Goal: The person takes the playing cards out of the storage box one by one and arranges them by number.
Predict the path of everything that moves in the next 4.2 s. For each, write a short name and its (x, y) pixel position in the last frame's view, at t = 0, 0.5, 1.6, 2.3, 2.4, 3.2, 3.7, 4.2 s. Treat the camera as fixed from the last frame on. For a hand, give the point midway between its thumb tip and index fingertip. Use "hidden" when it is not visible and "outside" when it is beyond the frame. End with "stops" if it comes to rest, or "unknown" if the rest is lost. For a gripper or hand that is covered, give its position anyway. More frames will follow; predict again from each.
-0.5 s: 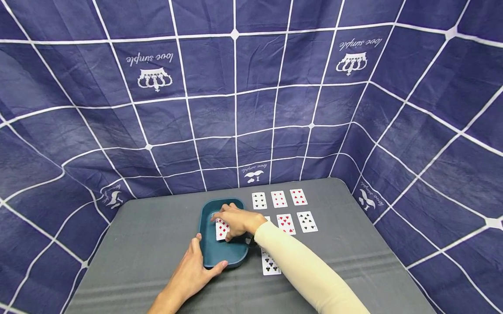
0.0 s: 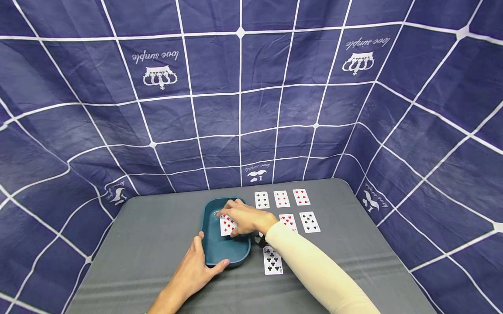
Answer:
red diamonds playing card: (228, 225) (234, 222) (260, 221) (283, 222) (284, 222) (299, 230) (308, 232) (317, 240)
right hand: (218, 229) (226, 226) (253, 225) (275, 227) (278, 227) (295, 234) (304, 237) (312, 246)

